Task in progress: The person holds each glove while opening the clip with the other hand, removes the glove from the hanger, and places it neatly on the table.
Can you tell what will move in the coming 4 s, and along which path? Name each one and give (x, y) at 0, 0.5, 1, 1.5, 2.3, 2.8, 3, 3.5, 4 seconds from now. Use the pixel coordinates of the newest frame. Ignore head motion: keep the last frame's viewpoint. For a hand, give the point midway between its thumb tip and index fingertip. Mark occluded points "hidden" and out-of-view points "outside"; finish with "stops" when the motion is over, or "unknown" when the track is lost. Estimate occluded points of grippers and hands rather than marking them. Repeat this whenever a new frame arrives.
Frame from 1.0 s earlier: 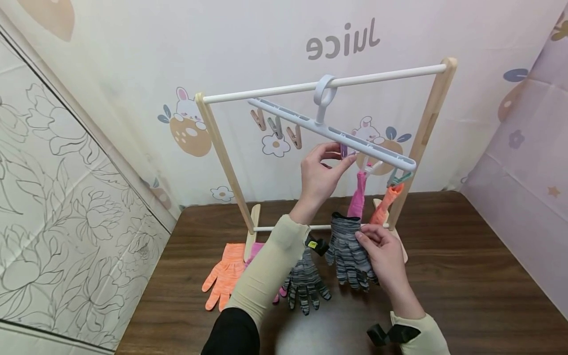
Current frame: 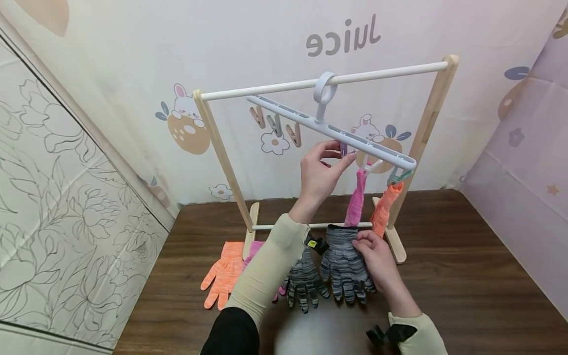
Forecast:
right hand: (364, 242) (357, 248) (356, 250) (354, 246) (359, 240) (362, 233) (365, 229) (366, 220) (369, 206)

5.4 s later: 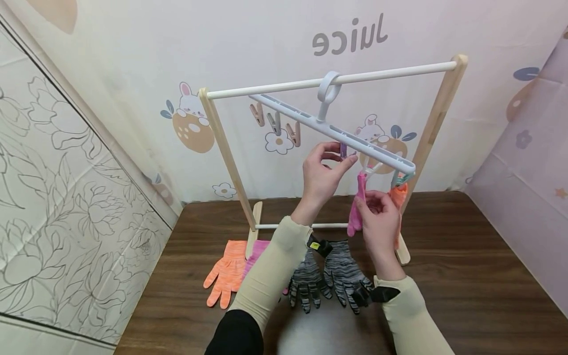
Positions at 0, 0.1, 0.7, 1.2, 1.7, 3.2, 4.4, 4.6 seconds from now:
pink glove: (357, 206) (357, 206) (360, 209) (361, 210) (362, 211) (362, 218) (368, 220) (368, 220)
left hand: (359, 152) (358, 151) (356, 155) (362, 160) (379, 164) (385, 167) stops
right hand: (371, 195) (371, 196) (375, 198) (375, 199) (377, 199) (378, 198) (385, 197) (385, 197)

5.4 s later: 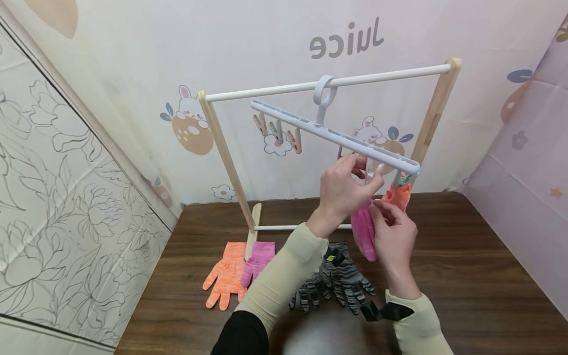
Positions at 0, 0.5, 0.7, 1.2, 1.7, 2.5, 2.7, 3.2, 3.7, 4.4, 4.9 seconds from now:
pink glove: (363, 227) (365, 230) (366, 231) (370, 234) (372, 239) (377, 246) (378, 248) (375, 256) (374, 259) (377, 263) (378, 266)
right hand: (382, 203) (386, 206) (388, 206) (390, 210) (392, 216) (397, 221) (397, 222) (390, 229) (387, 233) (389, 235) (390, 238)

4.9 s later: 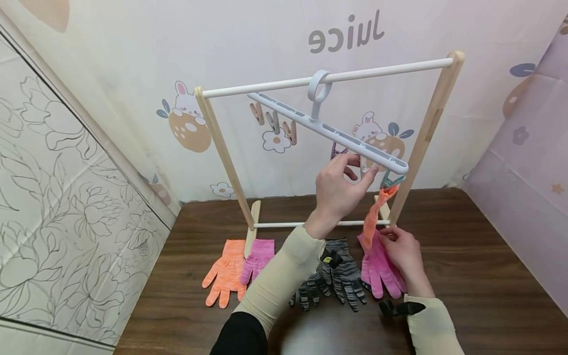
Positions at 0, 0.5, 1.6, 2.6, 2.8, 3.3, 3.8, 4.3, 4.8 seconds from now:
orange glove: (374, 216) (374, 216) (374, 216) (374, 216) (374, 216) (368, 219) (372, 217) (369, 221) (365, 230)
left hand: (379, 165) (378, 165) (377, 167) (376, 168) (375, 168) (374, 168) (372, 168) (370, 171) (389, 184)
right hand: (390, 235) (393, 238) (399, 241) (397, 218) (391, 215) (385, 214) (389, 214) (388, 217) (385, 218)

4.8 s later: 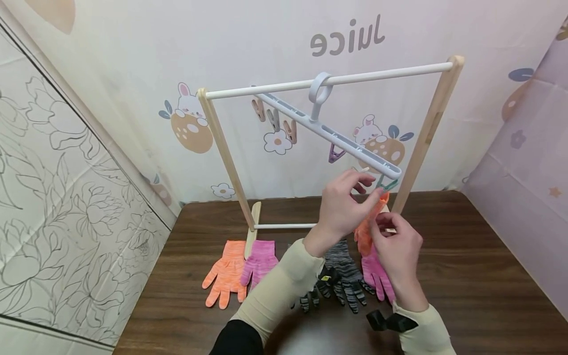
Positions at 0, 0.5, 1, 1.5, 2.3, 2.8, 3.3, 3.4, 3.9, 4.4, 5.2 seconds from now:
orange glove: (366, 231) (359, 242) (357, 243) (361, 240) (368, 230) (371, 231) (377, 228) (378, 228) (382, 229) (390, 231) (400, 240)
right hand: (385, 219) (376, 221) (374, 224) (376, 222) (390, 214) (390, 214) (395, 215) (398, 216) (405, 212) (416, 214) (424, 219)

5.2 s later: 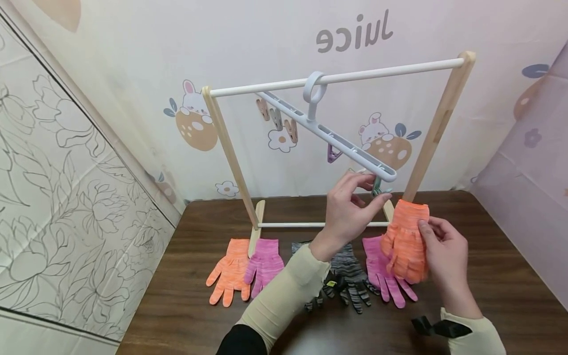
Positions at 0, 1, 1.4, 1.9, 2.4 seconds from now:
orange glove: (406, 241) (425, 254) (429, 259) (432, 268) (434, 269)
right hand: (431, 220) (445, 230) (444, 235) (444, 239) (450, 241)

